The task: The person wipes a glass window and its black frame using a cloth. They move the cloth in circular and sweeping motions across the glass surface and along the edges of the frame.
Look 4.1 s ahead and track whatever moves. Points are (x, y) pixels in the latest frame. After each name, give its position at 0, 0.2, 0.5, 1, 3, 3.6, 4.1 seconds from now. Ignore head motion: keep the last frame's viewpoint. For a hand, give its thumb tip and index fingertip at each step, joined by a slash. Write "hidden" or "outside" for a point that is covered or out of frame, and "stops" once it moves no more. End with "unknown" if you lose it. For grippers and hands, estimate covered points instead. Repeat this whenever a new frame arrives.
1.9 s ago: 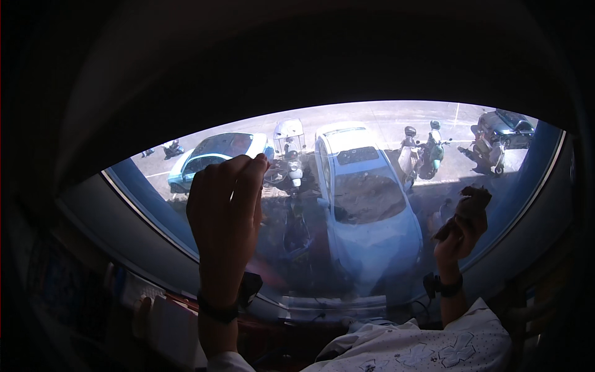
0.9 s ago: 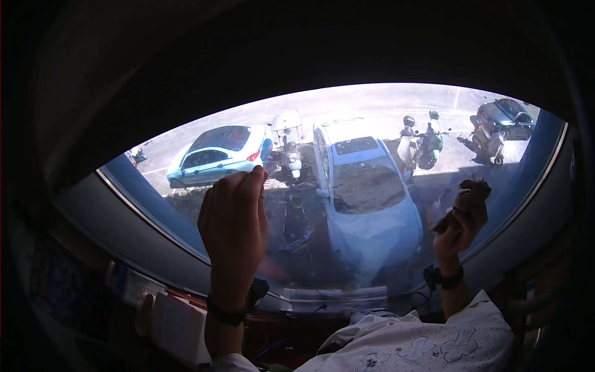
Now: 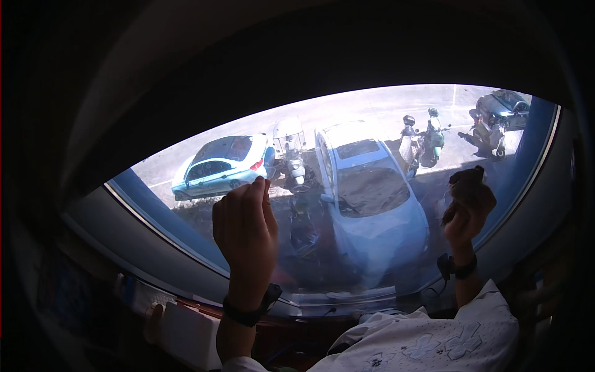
dark cleaning cloth: (466, 189) (485, 169) (480, 181) (488, 180) (370, 119) (514, 113) (481, 122)
left hand: (263, 188)/(257, 179) (262, 162)/(253, 150) (317, 162)/(311, 154) (321, 160)/(319, 149) (297, 146)/(295, 139) (304, 146)/(302, 141) (299, 145)/(297, 142)
right hand: (467, 204)/(465, 191) (490, 184)/(492, 169) (490, 194)/(491, 179) (484, 193)/(485, 175) (371, 153)/(373, 119) (498, 131)/(517, 107) (455, 151)/(484, 121)

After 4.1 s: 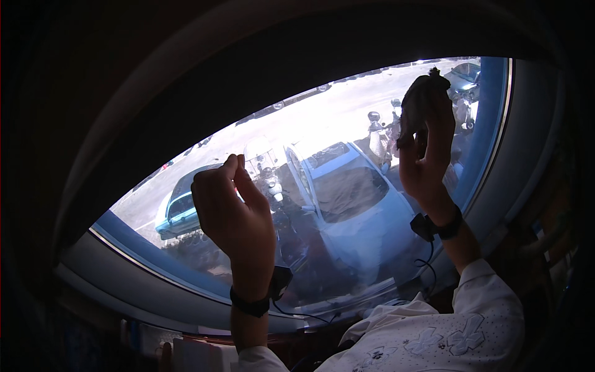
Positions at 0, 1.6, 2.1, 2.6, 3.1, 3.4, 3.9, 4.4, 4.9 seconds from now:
dark cleaning cloth: (420, 100) (395, 141) (386, 154) (377, 170) (375, 175) (377, 180) (374, 182) (371, 189) (369, 193)
left hand: (250, 163)/(246, 161) (291, 188)/(260, 161) (309, 189)/(271, 157) (311, 191)/(267, 162) (322, 192)/(272, 162) (326, 188)/(271, 162) (332, 175)/(270, 153) (334, 165)/(266, 144) (330, 158)/(258, 138)
right hand: (402, 134)/(422, 98) (384, 163)/(393, 132) (383, 172)/(382, 152) (374, 185)/(371, 169) (374, 191)/(371, 169) (371, 189)/(370, 166) (367, 194)/(364, 182) (369, 198)/(365, 188) (369, 209)/(363, 196)

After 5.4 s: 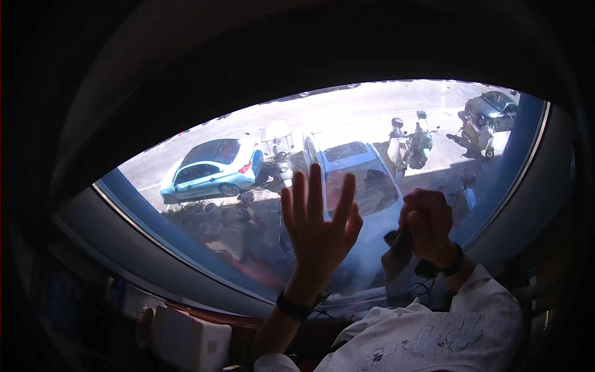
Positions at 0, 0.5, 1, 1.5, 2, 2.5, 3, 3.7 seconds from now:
dark cleaning cloth: (400, 249) (422, 285) (404, 291) (385, 333) (447, 345) hidden hidden hidden
left hand: (357, 203)/(346, 174) (381, 264)/(407, 258) (371, 278)/(394, 272) (377, 308)/(397, 313) (437, 322)/(455, 331) (469, 344)/(479, 353) (495, 318)/(507, 323) (522, 261)/(529, 261)
right hand: (408, 217)/(404, 204) (408, 259)/(408, 246) (398, 271)/(399, 263) (392, 315)/(395, 310) (460, 333)/(455, 332) (474, 356)/(472, 359) (507, 327)/(504, 330) (525, 266)/(524, 266)

